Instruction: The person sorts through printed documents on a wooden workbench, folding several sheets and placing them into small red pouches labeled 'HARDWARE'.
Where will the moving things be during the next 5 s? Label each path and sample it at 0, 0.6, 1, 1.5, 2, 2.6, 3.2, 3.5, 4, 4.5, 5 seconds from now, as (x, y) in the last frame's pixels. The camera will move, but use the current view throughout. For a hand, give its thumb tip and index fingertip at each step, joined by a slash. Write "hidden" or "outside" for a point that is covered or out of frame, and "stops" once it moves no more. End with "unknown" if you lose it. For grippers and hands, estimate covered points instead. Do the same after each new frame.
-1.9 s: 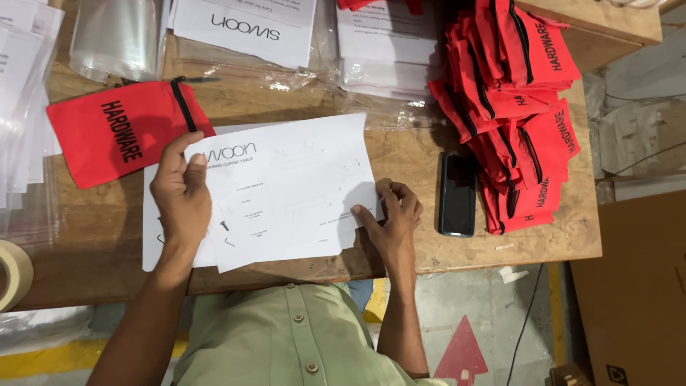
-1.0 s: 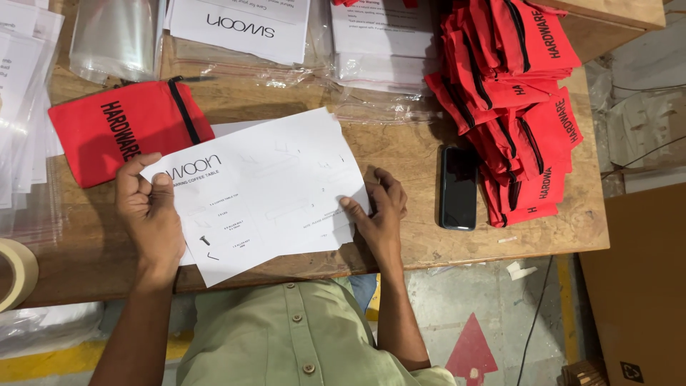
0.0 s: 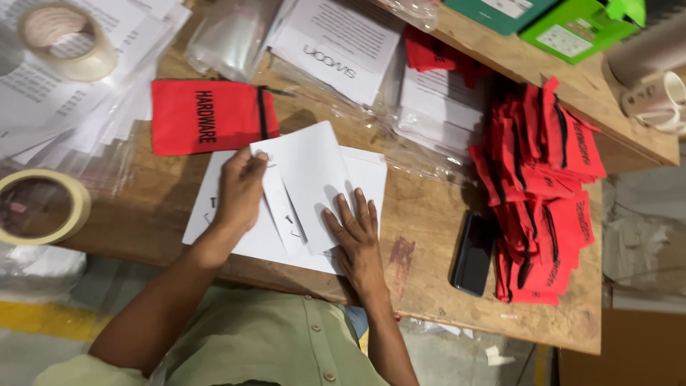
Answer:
folded white instruction sheets: (305, 188) (307, 193) (307, 193) (307, 192) (305, 208) (311, 217) (305, 212) (312, 215) (358, 187) (334, 175) (319, 183)
left hand: (265, 157)/(270, 159) (266, 157)/(281, 158) (268, 156)/(282, 160) (267, 156)/(281, 152) (268, 163)/(274, 160) (276, 184)/(293, 157) (273, 181)/(287, 158) (270, 182)/(286, 159) (333, 193)/(347, 162) (332, 246)/(336, 228) (326, 234)/(318, 226)
right hand: (342, 242)/(325, 211) (321, 255)/(306, 223) (316, 255)/(302, 222) (312, 256)/(301, 222) (316, 231)/(327, 185) (311, 191)/(330, 160) (321, 240)/(340, 210) (329, 301)/(342, 267) (364, 197)/(355, 195) (377, 200)/(378, 179) (355, 216)/(342, 194)

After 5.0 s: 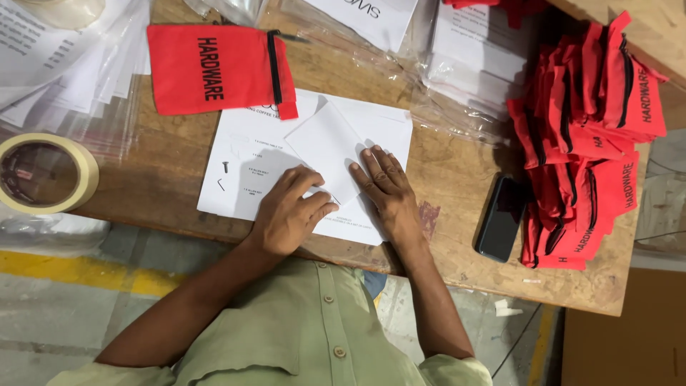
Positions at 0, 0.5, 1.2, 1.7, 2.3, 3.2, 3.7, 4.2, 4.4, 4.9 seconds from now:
folded white instruction sheets: (327, 150) (326, 148) (326, 151) (320, 154) (333, 167) (350, 169) (364, 167) (391, 145) (385, 145) (378, 143)
red HARDWARE zip pouch: (219, 69) (219, 69) (219, 69) (219, 69) (219, 69) (219, 69) (219, 69) (219, 69) (207, 84) (213, 86)
left hand: (334, 208)/(325, 200) (333, 207)/(333, 197) (325, 205)/(332, 206) (336, 202)/(336, 203) (310, 162)/(309, 163) (320, 154)/(330, 147) (340, 151)/(344, 138) (327, 110)/(320, 83) (276, 85)/(269, 63) (280, 81)/(268, 74)
right hand: (366, 187)/(353, 163) (363, 190)/(347, 168) (381, 180)/(386, 142) (380, 198)/(374, 171) (364, 181)/(362, 144) (362, 180)/(377, 171) (373, 180)/(390, 154) (396, 179)/(443, 153) (389, 181)/(383, 164) (377, 181)/(367, 169)

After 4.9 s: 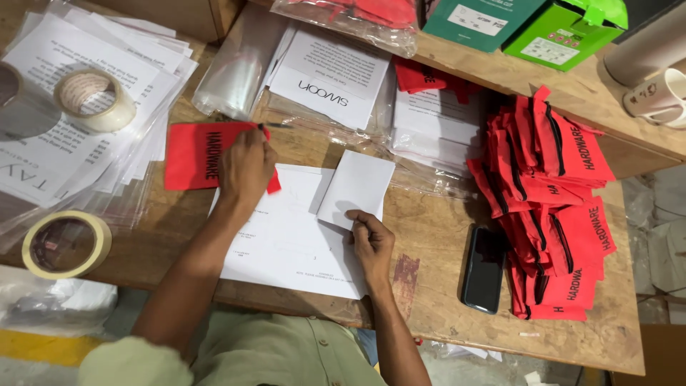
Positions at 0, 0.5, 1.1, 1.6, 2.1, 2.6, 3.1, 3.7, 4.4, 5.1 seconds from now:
folded white instruction sheets: (356, 191) (350, 184) (347, 187) (347, 188) (353, 186) (373, 187) (414, 196) (348, 238) (329, 250) (320, 255)
red HARDWARE zip pouch: (218, 155) (296, 178) (293, 180) (292, 185) (292, 186) (298, 191) (294, 190) (288, 194) (283, 194) (288, 190)
left hand: (271, 149)/(261, 145) (323, 228)/(326, 220) (318, 234)/(321, 226) (331, 227)/(327, 213) (328, 229)/(328, 212) (286, 254)/(291, 229) (308, 221)/(304, 217) (321, 218)/(314, 217) (328, 208)/(329, 203) (328, 202)/(329, 197)
right hand: (359, 223)/(350, 214) (340, 222)/(337, 216) (331, 232)/(333, 227) (335, 233)/(336, 231) (338, 224)/(335, 222) (342, 217)/(341, 214) (394, 225)/(401, 217) (359, 256)/(375, 229) (342, 270)/(335, 239) (337, 264)/(330, 244)

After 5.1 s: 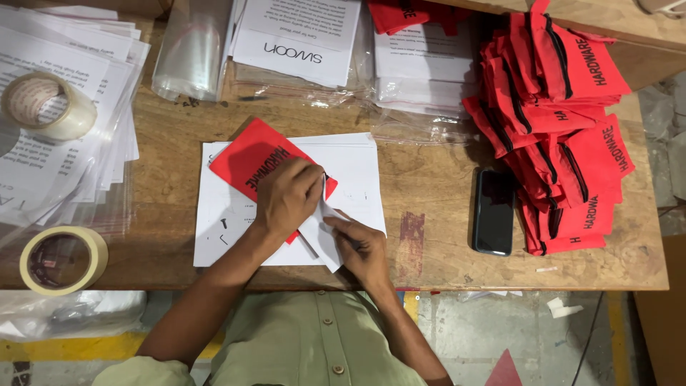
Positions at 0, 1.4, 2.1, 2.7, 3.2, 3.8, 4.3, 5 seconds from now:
folded white instruction sheets: (322, 231) (341, 220) hidden hidden hidden hidden hidden hidden
red HARDWARE zip pouch: (268, 172) (296, 177) (345, 185) (610, 67) (608, 54) (610, 57) (582, 53) (582, 53)
left hand: (317, 176)/(318, 171) (327, 208)/(332, 196) (342, 236)/(357, 226) (340, 220)/(347, 207) (335, 220)/(341, 208) (338, 220)/(343, 208) (341, 222)/(346, 211) (344, 230)/(351, 219)
right hand: (341, 236)/(330, 218) (336, 234)/(370, 192) (366, 228)/(365, 206) (598, 78)/(616, 77) (571, 45)/(598, 34) (583, 20)/(586, 33) (413, 38)/(407, 14) (346, 87)/(341, 52)

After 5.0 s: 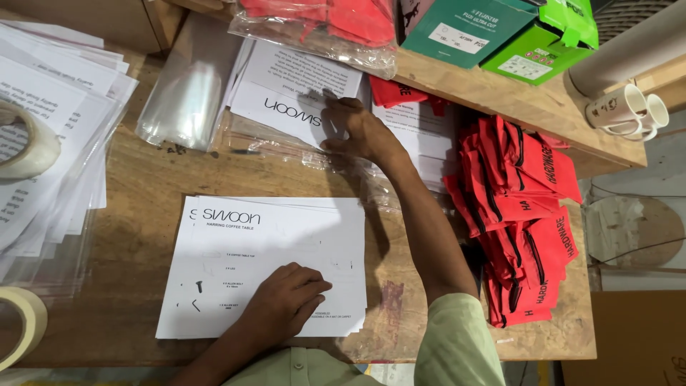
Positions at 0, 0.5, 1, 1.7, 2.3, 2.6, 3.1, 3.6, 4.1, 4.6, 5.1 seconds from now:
Swoon coffee table assembly sheet: (266, 265) (266, 265) (266, 265) (266, 265) (266, 265) (261, 273) (249, 263) (280, 266) (299, 264) (309, 267) (338, 293)
Swoon care text sheet: (295, 94) (292, 95) (313, 108) (312, 228) (359, 222) (361, 223) (379, 225) (337, 271) (362, 287) (377, 268) hidden
left hand: (318, 302)/(327, 290) (319, 303)/(326, 291) (325, 306)/(320, 265) (323, 291)/(331, 276) (348, 344)/(342, 303) (348, 328)/(340, 306) (259, 274)/(267, 267) (256, 307)/(268, 306) (326, 353)/(332, 360) (348, 357)/(366, 335) (277, 273)/(250, 220)
right hand: (327, 151)/(326, 116) (328, 146)/(328, 120) (385, 141)/(369, 135) (351, 279)/(355, 258) (391, 257)/(387, 245) (395, 258)/(390, 245) (396, 262)/(398, 245) (370, 286)/(369, 273) (367, 286)/(365, 274) (388, 274)/(372, 263) (397, 294)/(398, 281)

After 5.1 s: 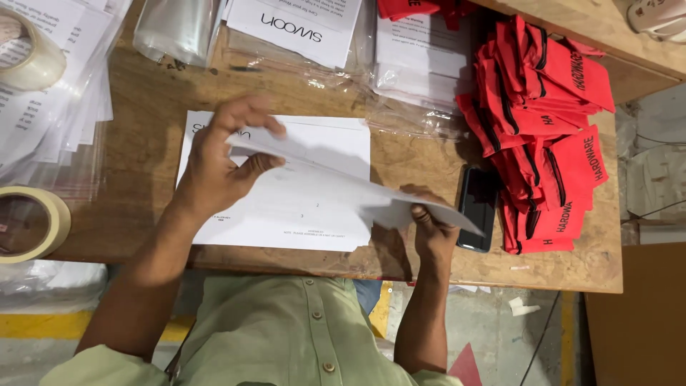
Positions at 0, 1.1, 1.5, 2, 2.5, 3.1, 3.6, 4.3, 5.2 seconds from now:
Swoon coffee table assembly sheet: (348, 191) (338, 155) (307, 187) (303, 184) (301, 188) (311, 177) (320, 169) (317, 157) (315, 161)
left hand: (283, 159)/(255, 98) (270, 131)/(259, 108) (248, 141)/(244, 105) (246, 133)/(239, 121) (241, 130)/(241, 126) (229, 132)/(229, 126) (230, 129)/(235, 118) (231, 126)/(237, 120) (233, 122)/(237, 118)
right hand: (414, 209)/(415, 196) (402, 179)/(415, 160) (367, 208)/(416, 157) (375, 251)/(418, 196) (374, 246)/(416, 193) (404, 207)/(411, 191) (359, 195)/(370, 174) (393, 205)/(415, 163) (390, 201)/(409, 170)

